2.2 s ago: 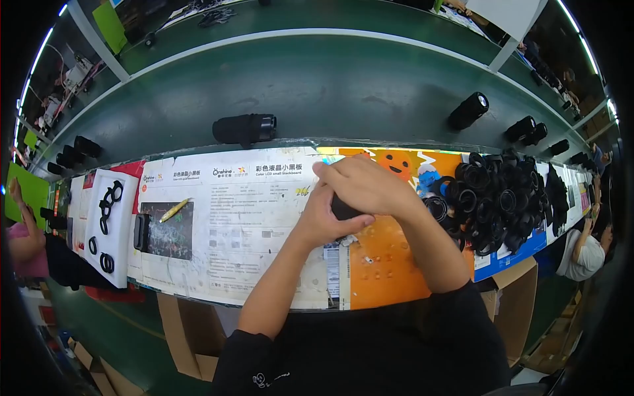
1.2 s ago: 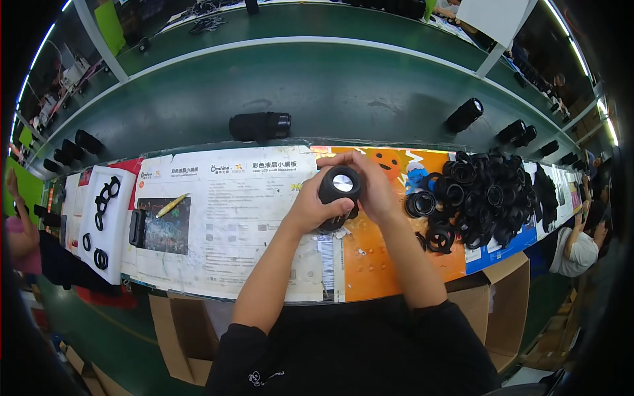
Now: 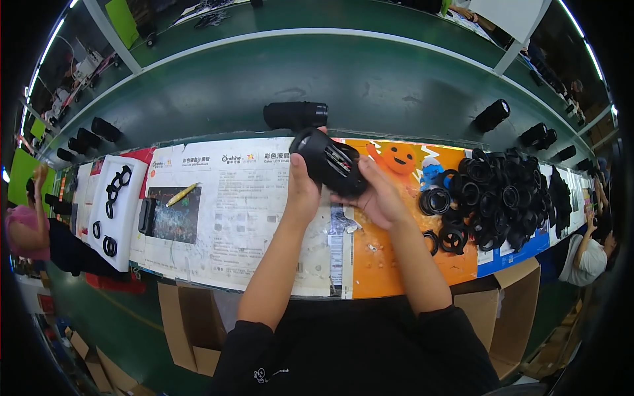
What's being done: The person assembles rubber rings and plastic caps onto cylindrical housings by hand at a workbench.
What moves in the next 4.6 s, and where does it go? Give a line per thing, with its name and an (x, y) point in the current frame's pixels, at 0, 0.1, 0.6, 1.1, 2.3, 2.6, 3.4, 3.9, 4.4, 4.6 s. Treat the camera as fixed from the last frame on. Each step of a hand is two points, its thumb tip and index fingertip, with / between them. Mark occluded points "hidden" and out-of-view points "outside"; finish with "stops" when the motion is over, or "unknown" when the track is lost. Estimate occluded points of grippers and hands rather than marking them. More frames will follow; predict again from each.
black cylindrical speaker housing: (329, 162) (341, 153) (404, 97) (433, 87) stops
black cylindrical speaker housing: (295, 115) (295, 115) (309, 115) (357, 135) (295, 165) (294, 167) (301, 169) (304, 171) (308, 172) (310, 175)
left hand: (286, 150)/(323, 133) (283, 143)/(310, 129) (303, 103)/(278, 99) (346, 169)/(330, 106) (287, 149)/(276, 131) (287, 169)/(290, 128) (312, 180)/(302, 135) (318, 182)/(310, 146) (324, 188)/(316, 150) (323, 189)/(316, 153)
right hand: (366, 159)/(346, 155) (373, 148)/(364, 140) (399, 95)/(399, 77) (363, 164)/(363, 125) (317, 210)/(336, 162) (315, 217)/(331, 167) (318, 224)/(331, 180) (317, 222)/(336, 177) (316, 224)/(333, 178) (317, 225)/(333, 182)

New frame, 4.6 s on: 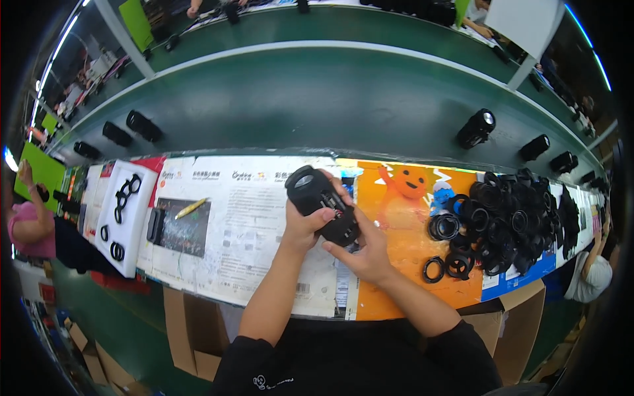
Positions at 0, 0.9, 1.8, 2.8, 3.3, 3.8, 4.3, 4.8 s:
black cylindrical speaker housing: (323, 207) (324, 200) (335, 202) (348, 207) (345, 208) (362, 217) (367, 219) (344, 205)
black ring cap: hidden hidden (377, 187) (350, 189) (347, 192) stops
left hand: (335, 215)/(331, 177) (321, 201)/(328, 172) (347, 202)/(340, 176) (364, 220)/(354, 184) (361, 217)/(352, 179) (379, 233)/(370, 199) (386, 237)/(374, 203) (358, 217)/(351, 185)
right hand: (327, 246)/(346, 204) (454, 216)/(454, 212) (382, 197)/(382, 189) (366, 215)/(337, 192) (368, 217)/(334, 201) (329, 183)/(334, 197) (346, 189)/(348, 194) (349, 164)/(332, 172)

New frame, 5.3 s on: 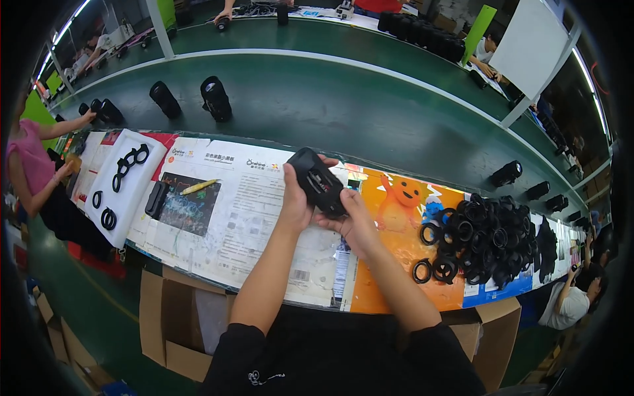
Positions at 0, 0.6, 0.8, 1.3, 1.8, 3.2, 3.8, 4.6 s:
black cylindrical speaker housing: (318, 183) (396, 123) (403, 129) (447, 142) stops
black cylindrical speaker housing: (216, 99) (216, 99) (218, 88) (287, 114) (352, 169) (323, 184) (360, 190) (341, 190)
black ring cap: hidden hidden hidden (430, 231) (430, 231) (430, 231) (409, 223) (378, 212)
left hand: (276, 160)/(320, 157) (233, 105)/(200, 93) (241, 103)/(217, 93) (291, 120)/(277, 120) (320, 151)/(322, 142) (334, 197)/(330, 164) (350, 199)/(342, 175) (345, 184)/(343, 170)
right hand: (345, 191)/(332, 189) (395, 122)/(411, 103) (405, 128)/(421, 109) (340, 194)/(346, 157) (344, 205)/(356, 178) (325, 230)/(344, 198) (421, 217)/(415, 208) (382, 231)/(385, 218)

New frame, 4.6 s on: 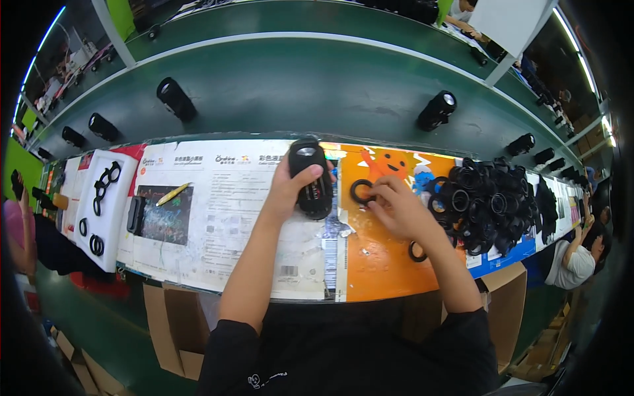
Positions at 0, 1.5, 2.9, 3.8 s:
black cylindrical speaker housing: (310, 178) (332, 184) (343, 184) (362, 188)
black ring cap: (363, 191) (338, 162) hidden hidden
left hand: (320, 167)/(318, 151) (352, 190)/(338, 152) (362, 199)/(347, 172) (358, 208)/(347, 170)
right hand: (370, 210)/(372, 196) (356, 182)/(325, 165) (319, 158)/(319, 167) (364, 194)/(355, 165)

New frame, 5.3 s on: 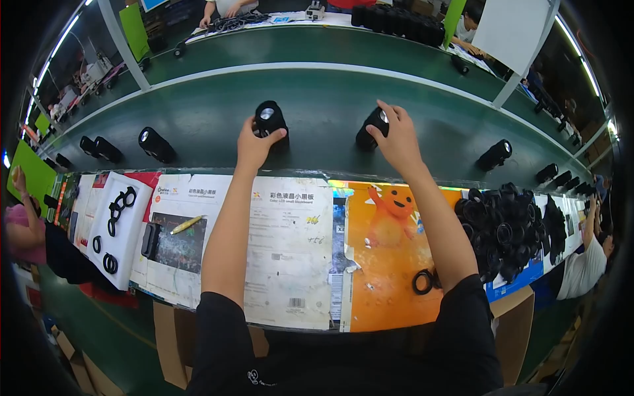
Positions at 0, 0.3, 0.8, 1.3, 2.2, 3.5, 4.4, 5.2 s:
black cylindrical speaker housing: (372, 129) (439, 158) stops
black cylindrical speaker housing: (270, 125) (292, 151) (320, 217) (306, 223) (313, 227) (337, 225) (329, 229) (343, 233)
black ring cap: (423, 282) (423, 282) (423, 282) (423, 282) (423, 282) (421, 278) (368, 234) (353, 215)
left hand: (284, 128)/(254, 113) (288, 139)/(278, 136) (298, 197)/(306, 176) (281, 199)/(286, 176) (313, 229)/(312, 187) (336, 213)/(332, 193) (340, 218)/(336, 194) (367, 242)/(356, 207)
right hand: (371, 127)/(382, 104) (365, 159)/(370, 132) (329, 236)/(330, 208) (317, 248)/(328, 209) (330, 253)/(325, 217) (425, 274)/(419, 260) (376, 242)/(374, 231) (370, 225)/(366, 215)

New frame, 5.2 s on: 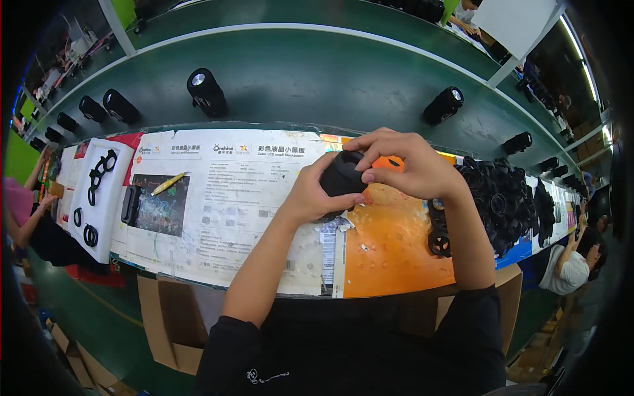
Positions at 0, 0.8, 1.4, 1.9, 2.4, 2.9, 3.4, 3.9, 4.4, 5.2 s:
black cylindrical speaker housing: (342, 182) (345, 178) (365, 185) (369, 186) (315, 163) (337, 150) (369, 92) (395, 88) stops
black cylindrical speaker housing: (206, 93) (206, 93) (206, 93) (206, 93) (206, 93) (206, 93) (263, 77) (341, 102) (343, 159) (332, 162)
left hand: (363, 199)/(350, 163) (361, 197)/(354, 156) (381, 207)/(367, 176) (380, 214)/(369, 176) (276, 134)/(323, 144) (315, 142)/(311, 139) (286, 93)/(257, 76) (320, 113)/(304, 112) (310, 153)/(310, 135) (320, 170)/(316, 140)
right hand: (367, 178)/(363, 168) (378, 182)/(346, 171) (340, 151)/(338, 163) (345, 155)/(340, 170) (340, 157)/(329, 149) (350, 142)/(352, 135) (367, 94)/(363, 81) (337, 159)/(351, 116) (321, 204)/(325, 163) (319, 216)/(324, 172)

